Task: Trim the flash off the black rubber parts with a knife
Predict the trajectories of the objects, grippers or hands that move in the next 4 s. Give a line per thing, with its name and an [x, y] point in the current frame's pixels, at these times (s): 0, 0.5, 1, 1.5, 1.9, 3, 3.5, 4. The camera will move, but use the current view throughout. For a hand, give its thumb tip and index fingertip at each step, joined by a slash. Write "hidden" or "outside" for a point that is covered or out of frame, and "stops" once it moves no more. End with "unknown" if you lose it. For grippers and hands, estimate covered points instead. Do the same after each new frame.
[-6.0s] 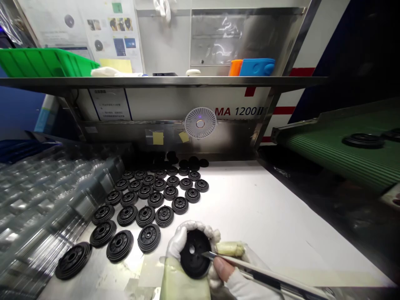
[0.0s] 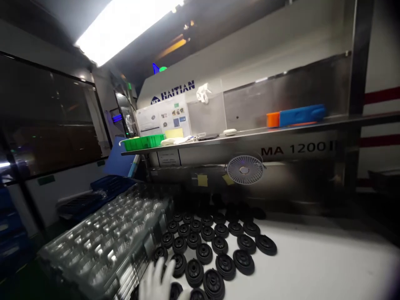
slim metal trimming knife: hidden hidden hidden [264, 292] outside outside outside outside

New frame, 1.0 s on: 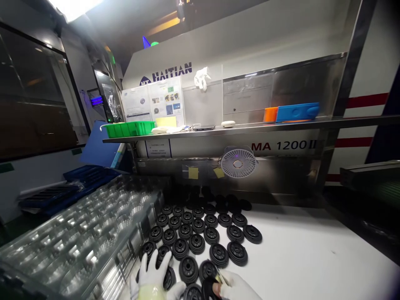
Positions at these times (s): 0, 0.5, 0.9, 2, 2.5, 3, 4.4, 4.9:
black round rubber part: hidden [240, 297] outside outside outside outside outside outside
slim metal trimming knife: hidden [255, 281] outside outside outside outside stops
left hand: [174, 282]/[167, 252] outside/[186, 265] [240, 280]/[250, 277] [235, 273]/[233, 266] [240, 274]/[239, 270] [237, 274]/[235, 260] [231, 275]/[229, 272] [230, 279]/[231, 271]

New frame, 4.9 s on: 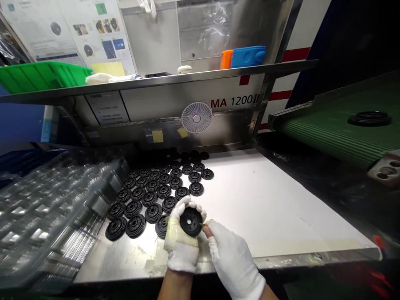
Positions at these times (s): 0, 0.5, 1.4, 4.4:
black round rubber part: [191, 222] [191, 223] [191, 222] [205, 223]
slim metal trimming knife: [204, 225] [203, 227] [201, 233] [233, 215]
right hand: [208, 230]/[205, 238] [208, 232]/[205, 239] [206, 236]/[204, 245] [226, 199]/[220, 200]

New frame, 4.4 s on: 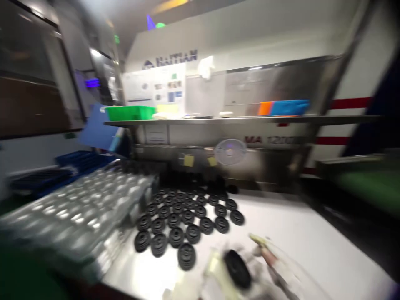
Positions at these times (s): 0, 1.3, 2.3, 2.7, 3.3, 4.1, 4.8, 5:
black round rubber part: [238, 269] [230, 258] [228, 263] [227, 261] [227, 263] [221, 263] [225, 265] [226, 269]
slim metal trimming knife: [275, 271] [240, 278] [243, 272] [238, 280] [238, 280] [232, 281] [235, 286] [242, 281]
left hand: [210, 239]/[214, 236] [225, 233]/[225, 231] [225, 241]/[227, 233] [225, 238]/[225, 231] [223, 238]/[220, 231] [216, 234]/[215, 235] [220, 241]/[219, 234] [222, 243]/[222, 237]
right hand: [265, 246]/[257, 246] [244, 283]/[244, 299] [250, 281]/[246, 289] [243, 285]/[238, 293] [242, 285]/[241, 299] [237, 286]/[235, 297] [239, 292]/outside [247, 293]/[240, 294]

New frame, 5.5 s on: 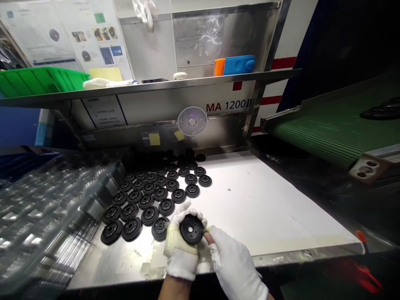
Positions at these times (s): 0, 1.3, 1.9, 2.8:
black round rubber part: [191, 229] [194, 228] [188, 226] [195, 221]
slim metal trimming knife: [205, 232] [207, 232] [229, 242] hidden
right hand: [208, 238]/[205, 242] [211, 239]/[207, 242] [211, 243]/[219, 249] unknown

